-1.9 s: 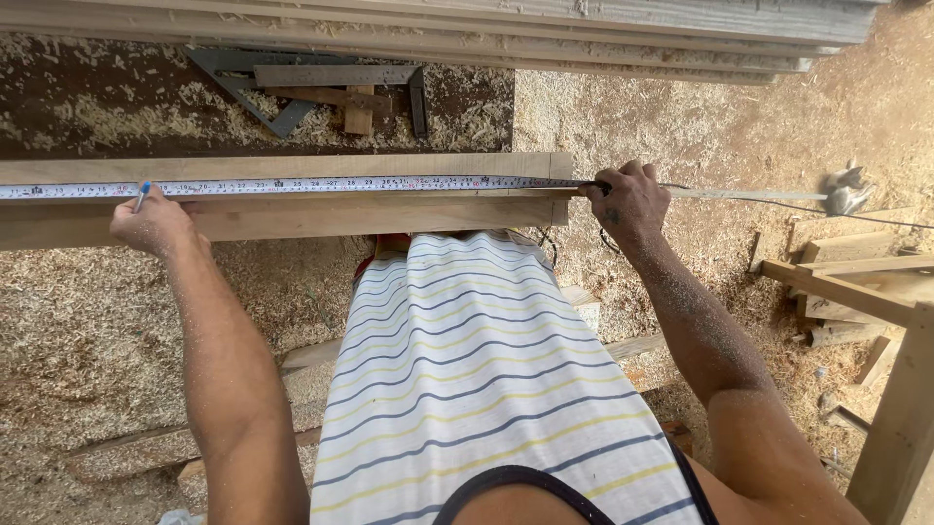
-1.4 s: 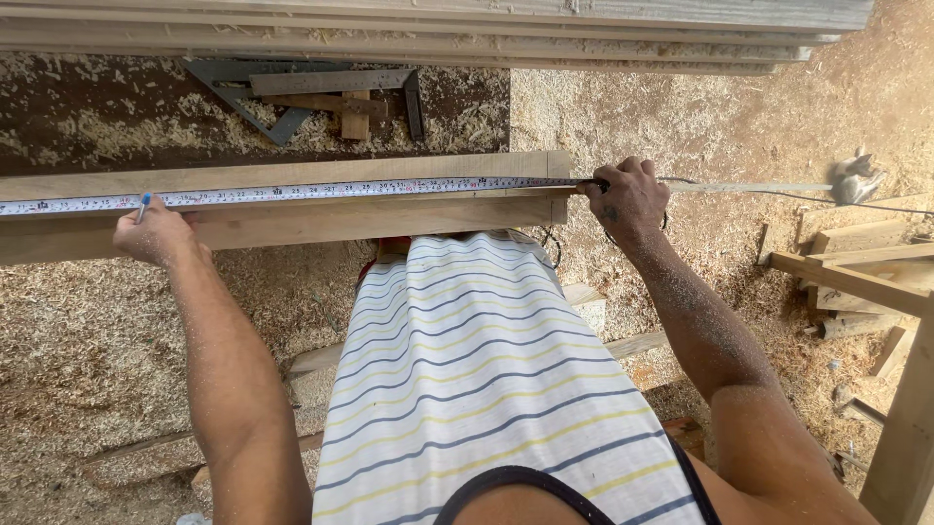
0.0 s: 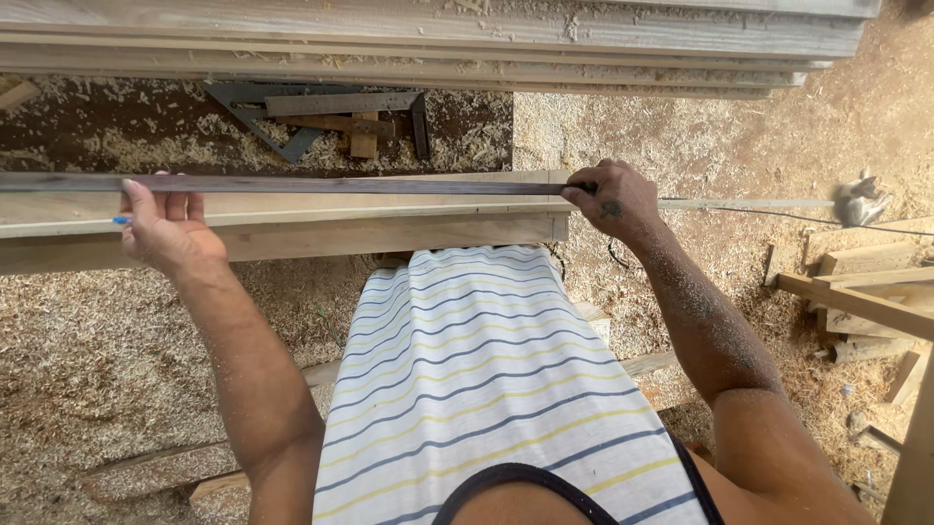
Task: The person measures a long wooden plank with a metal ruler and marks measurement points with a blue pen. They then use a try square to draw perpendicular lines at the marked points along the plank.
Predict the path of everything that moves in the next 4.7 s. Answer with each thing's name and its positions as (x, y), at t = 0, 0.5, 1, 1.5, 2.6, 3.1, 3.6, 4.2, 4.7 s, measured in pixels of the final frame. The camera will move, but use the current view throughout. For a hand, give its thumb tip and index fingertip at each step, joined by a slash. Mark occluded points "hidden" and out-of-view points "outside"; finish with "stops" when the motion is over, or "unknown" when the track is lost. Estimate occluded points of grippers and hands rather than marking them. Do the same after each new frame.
blue ballpoint pen: (124, 220) (264, 184) (307, 118) (298, 105) (404, 251) (394, 248) stops
retractable tape measure: (587, 188) (530, 163) (475, 125) stops
metal try square with black handle: (371, 104) (371, 104) (371, 104) (367, 105) (517, 258) (530, 244) (529, 249) (527, 243) (527, 240)
left hand: (127, 179)/(138, 184) (267, 145)/(289, 152) (327, 117)/(310, 89) (316, 108)/(309, 118) (440, 263)/(426, 239) (428, 242)/(414, 223) (428, 241)/(426, 228) stops
right hand: (567, 191)/(573, 188) (512, 172)/(518, 169) (456, 154)/(476, 132) (480, 123)/(484, 99) (540, 261)/(553, 261) (552, 242)/(570, 241) stops

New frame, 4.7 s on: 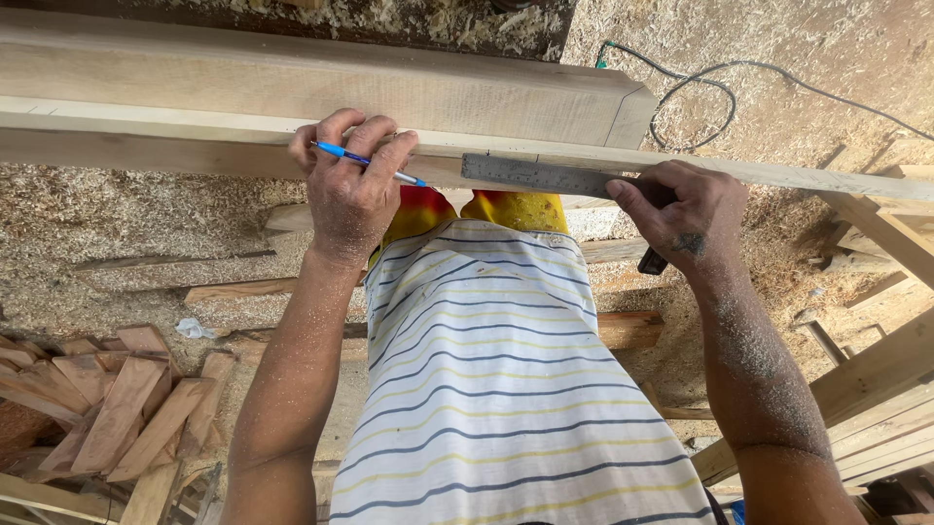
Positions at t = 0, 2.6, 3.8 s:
blue ballpoint pen: (368, 163) outside (450, 278)
metal try square with black handle: (569, 179) (469, 19) (469, 19)
left hand: (409, 146)/(415, 144) outside (494, 269)/(485, 258)
right hand: (611, 187)/(633, 187) (478, 262)/(472, 244) (515, 259)/(515, 230)

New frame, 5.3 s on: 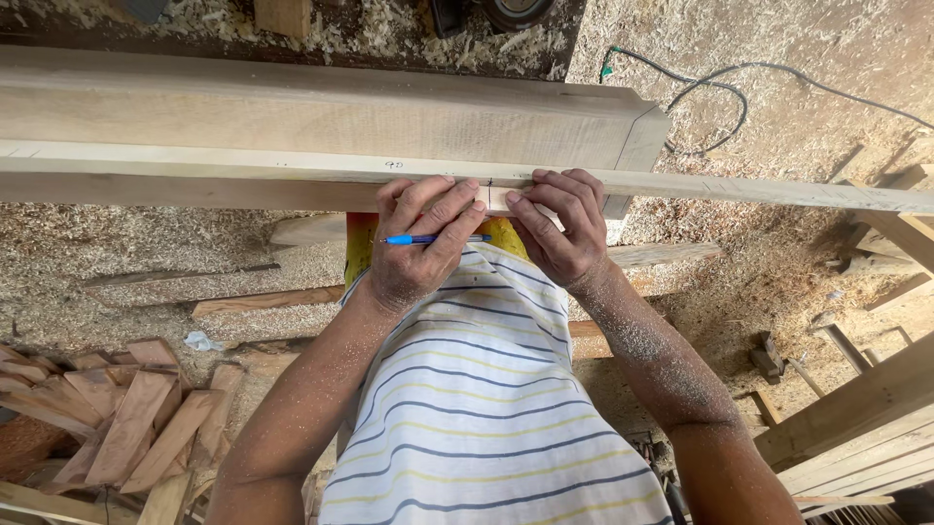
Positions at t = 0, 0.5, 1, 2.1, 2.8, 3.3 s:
blue ballpoint pen: (435, 239) (432, 245) (414, 264) (449, 278) (452, 275) (461, 270)
small marked wooden block: (498, 198) (500, 202) (503, 209) (507, 210) stops
left hand: (475, 217)/(484, 204) (479, 218)/(485, 212) (434, 286)/(457, 215) (480, 224)/(474, 225) stops
right hand: (503, 215)/(510, 198) (510, 212)/(514, 202) (515, 212)/(515, 201) (523, 210)/(518, 205) (534, 208)/(521, 202) (535, 210)/(525, 205)

